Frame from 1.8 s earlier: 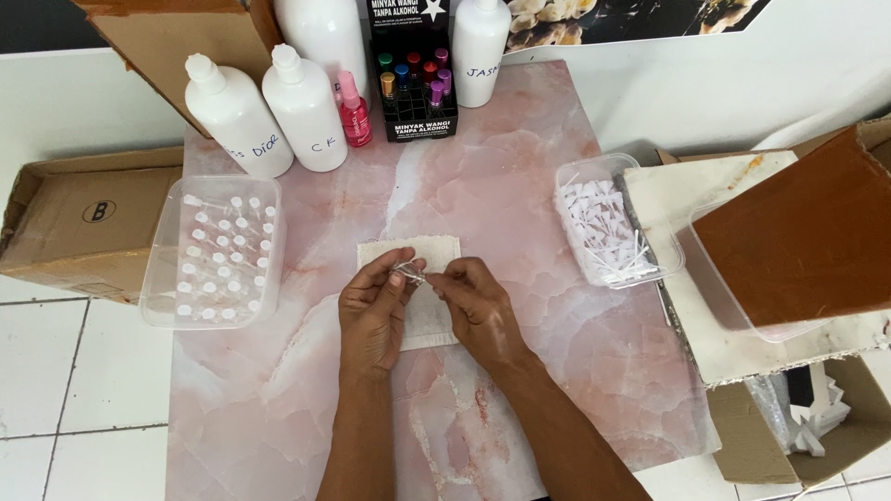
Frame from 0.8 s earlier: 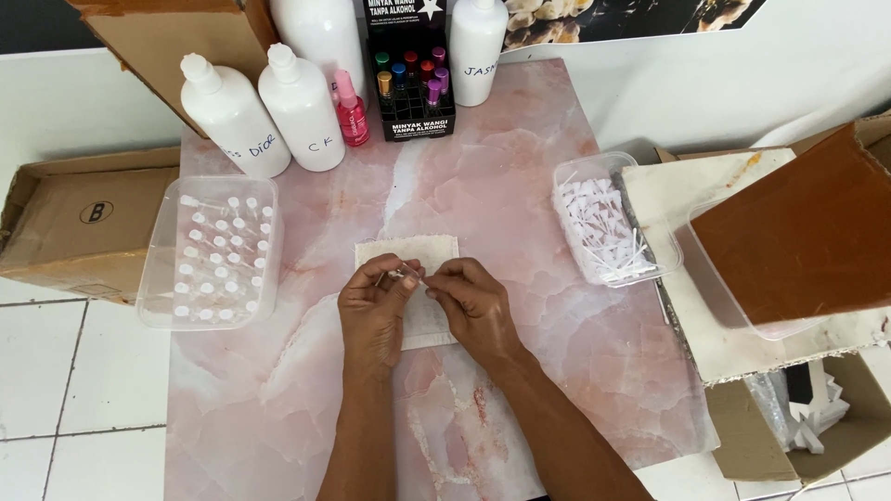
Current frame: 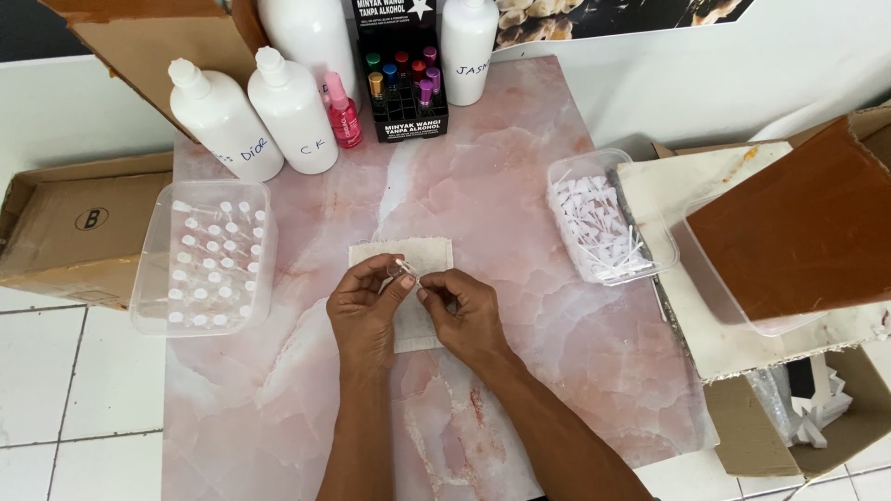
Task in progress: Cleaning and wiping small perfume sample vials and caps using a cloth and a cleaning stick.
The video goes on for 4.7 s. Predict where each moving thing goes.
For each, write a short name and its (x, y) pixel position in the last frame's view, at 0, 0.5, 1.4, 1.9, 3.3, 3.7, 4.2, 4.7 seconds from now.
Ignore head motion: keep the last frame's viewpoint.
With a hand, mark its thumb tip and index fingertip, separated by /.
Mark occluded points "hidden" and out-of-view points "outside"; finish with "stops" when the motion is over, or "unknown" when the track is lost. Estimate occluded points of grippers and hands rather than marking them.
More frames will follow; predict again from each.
small clear glass vial: (404, 269) (390, 266) (383, 267) (383, 277) (401, 271) (387, 275) (384, 278) (387, 286)
white cotton swab: (414, 277) (408, 281) (398, 284) (398, 290) (408, 276) (401, 289) (398, 290) (400, 297)
left hand: (415, 279)/(390, 258) (385, 271)/(382, 254) (375, 269)/(370, 252) (367, 268)/(371, 252) (396, 277)/(393, 247) (387, 274)/(385, 253) (368, 271)/(380, 255) (382, 277)/(385, 267)
right hand: (422, 290)/(414, 289) (424, 292)/(414, 293) (414, 301)/(404, 296) (411, 303)/(395, 289) (415, 295)/(403, 288) (410, 301)/(400, 290) (408, 302)/(397, 294) (406, 312)/(399, 298)

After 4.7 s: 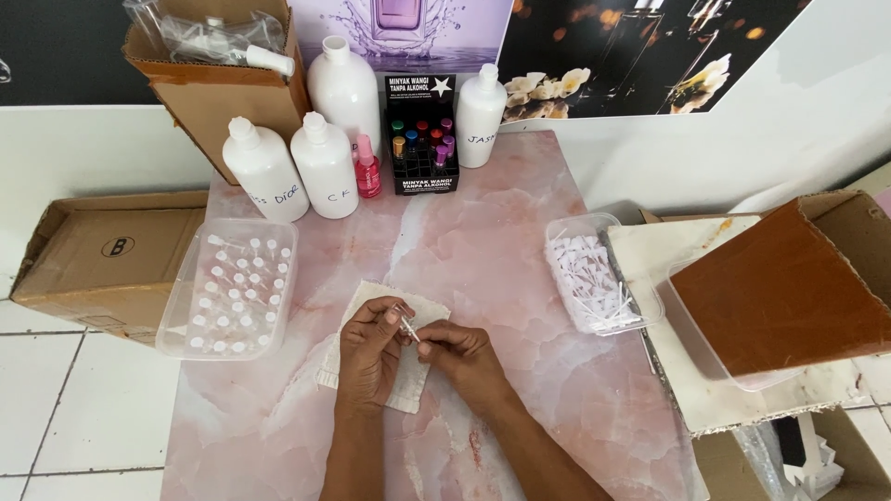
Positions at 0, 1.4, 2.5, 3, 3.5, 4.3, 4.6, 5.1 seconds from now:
small clear glass vial: (401, 321) (386, 310) (387, 318) (384, 307) (385, 307) (398, 321) (395, 317) (402, 315)
left hand: (398, 313)/(400, 303) (373, 311)/(382, 293) (376, 304)/(383, 296) (375, 309)/(381, 282) (379, 311)/(387, 284) (399, 314)/(398, 299) (398, 308)/(395, 297) (391, 311)/(400, 298)
right hand: (417, 348)/(411, 333) (419, 345)/(408, 336) (429, 332)/(415, 325) (436, 335)/(423, 326) (435, 336)/(421, 325) (426, 338)/(412, 328) (419, 340)/(408, 332) (419, 341)/(413, 332)

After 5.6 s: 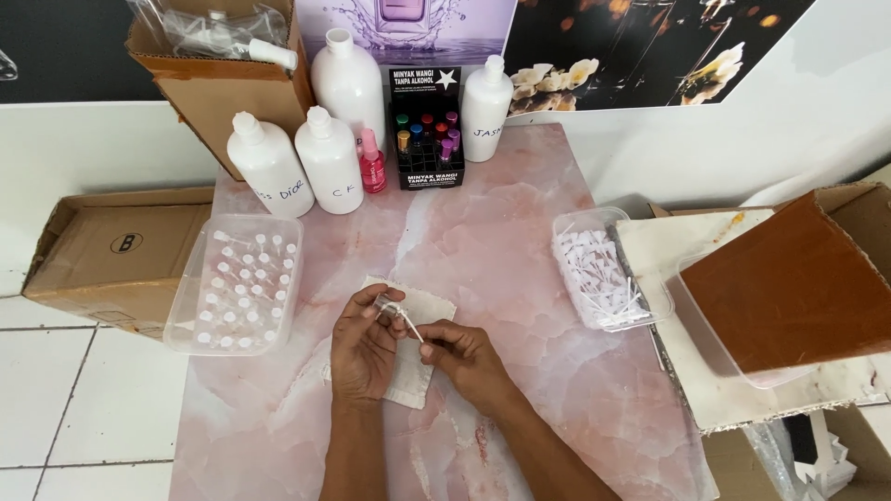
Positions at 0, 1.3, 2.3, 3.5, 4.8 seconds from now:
left hand: (372, 305)/(380, 289) (387, 303)/(384, 307) (390, 302)/(387, 299) (402, 315)/(393, 297) (402, 317)/(403, 294)
right hand: (415, 346)/(405, 330) (422, 341)/(411, 328) (431, 337)/(413, 327) (421, 340)/(414, 327) (421, 345)/(406, 333)

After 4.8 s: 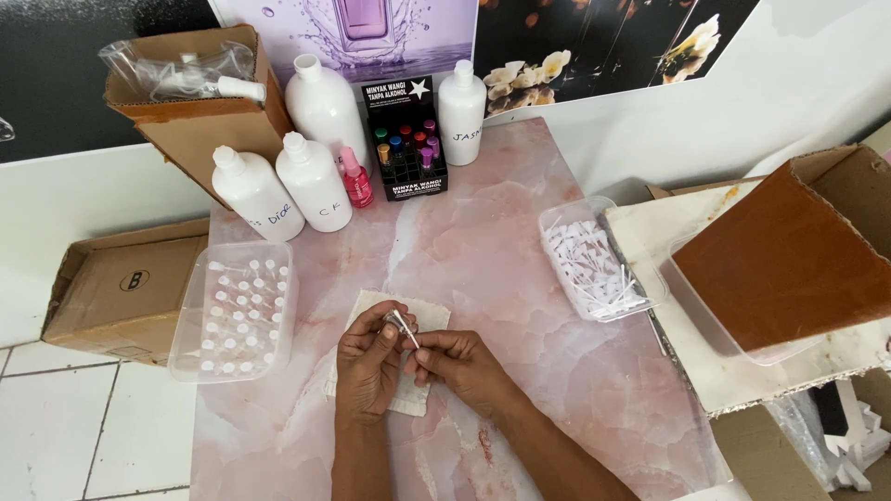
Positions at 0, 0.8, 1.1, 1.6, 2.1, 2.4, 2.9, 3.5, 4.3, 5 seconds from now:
small clear glass vial: (394, 319) (389, 321) (394, 323) (398, 330) (386, 308) (411, 315) (417, 320) (407, 315) (397, 319) (410, 323)
white cotton swab: (408, 331) (407, 338) (408, 336) (412, 337) (439, 330) (464, 309) (465, 314) (437, 323) (412, 336) (422, 327)
left hand: (394, 328)/(394, 306) (380, 326)/(382, 305) (386, 325)/(386, 307) (391, 319)/(395, 321) (373, 313)/(376, 293) (396, 319)/(402, 302) (403, 326)/(409, 308) (396, 321)/(401, 304) (382, 317)/(389, 304) (399, 333)/(409, 299)
right hand: (415, 354)/(401, 344) (414, 361)/(406, 351) (416, 355)/(409, 341) (421, 345)/(411, 339) (441, 335)/(435, 332) (442, 319)/(447, 313) (443, 320)/(448, 316) (459, 318)/(425, 316) (421, 351)/(416, 363) (437, 333)/(425, 325)

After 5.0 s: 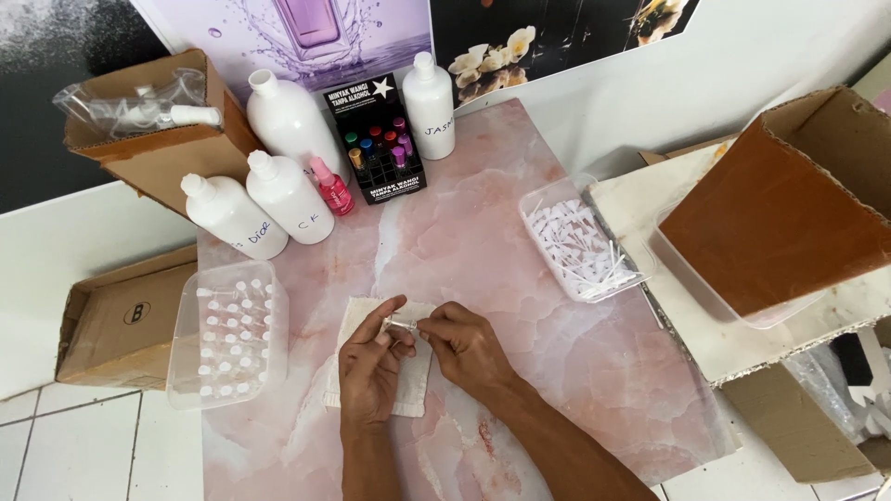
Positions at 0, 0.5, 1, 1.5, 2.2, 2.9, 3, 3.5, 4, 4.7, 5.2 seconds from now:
small clear glass vial: (397, 324) (378, 329) (392, 331) (379, 324) (395, 327) (371, 324) (374, 324) (384, 329) (374, 329) stops
white cotton swab: (409, 327) (398, 335) (406, 335) (396, 331) (406, 332) (396, 337) (395, 337) (397, 341) (393, 339) stops
left hand: (386, 336)/(394, 301) (384, 332)/(379, 315) (387, 328)/(390, 301) (378, 333)/(374, 310) (386, 337)/(386, 309) (373, 335)/(361, 314) (377, 336)/(368, 312) (390, 327)/(382, 311) (367, 329)/(367, 307) (375, 327)/(376, 311) (371, 332)/(379, 307)
right hand: (425, 332)/(411, 325) (409, 350)/(404, 340) (417, 336)/(404, 331) (412, 343)/(406, 335) (431, 324)/(413, 324) (409, 353)/(404, 349) (408, 352)/(402, 345) (410, 347)/(398, 342) (408, 352)/(402, 346) (407, 348)/(400, 339) (414, 339)/(400, 333)

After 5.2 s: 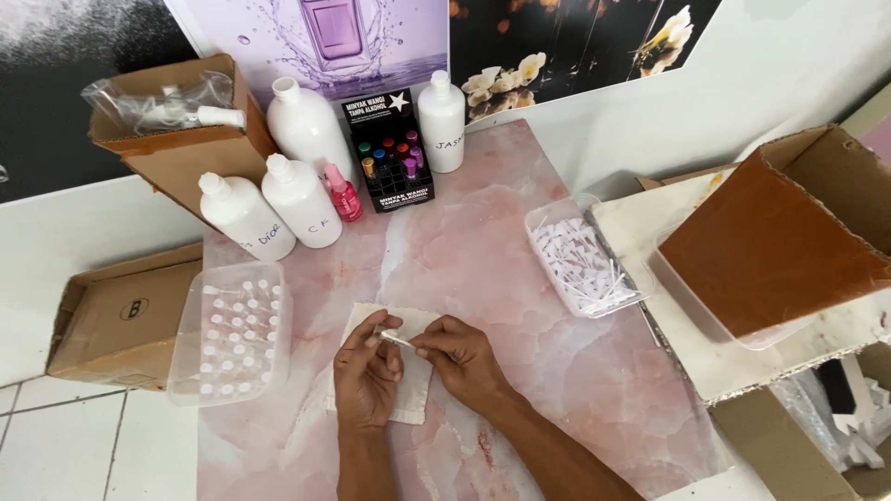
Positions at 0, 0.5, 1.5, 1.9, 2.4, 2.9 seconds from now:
left hand: (377, 339)/(385, 314) (374, 329)/(373, 325) (403, 331)/(399, 308) (404, 331)/(402, 318) (409, 338)/(395, 320) (388, 331)/(381, 318)
right hand: (419, 348)/(406, 340) (413, 355)/(406, 350) (423, 336)/(412, 332) (442, 324)/(421, 328) (428, 333)/(418, 331) (435, 330)/(423, 330)

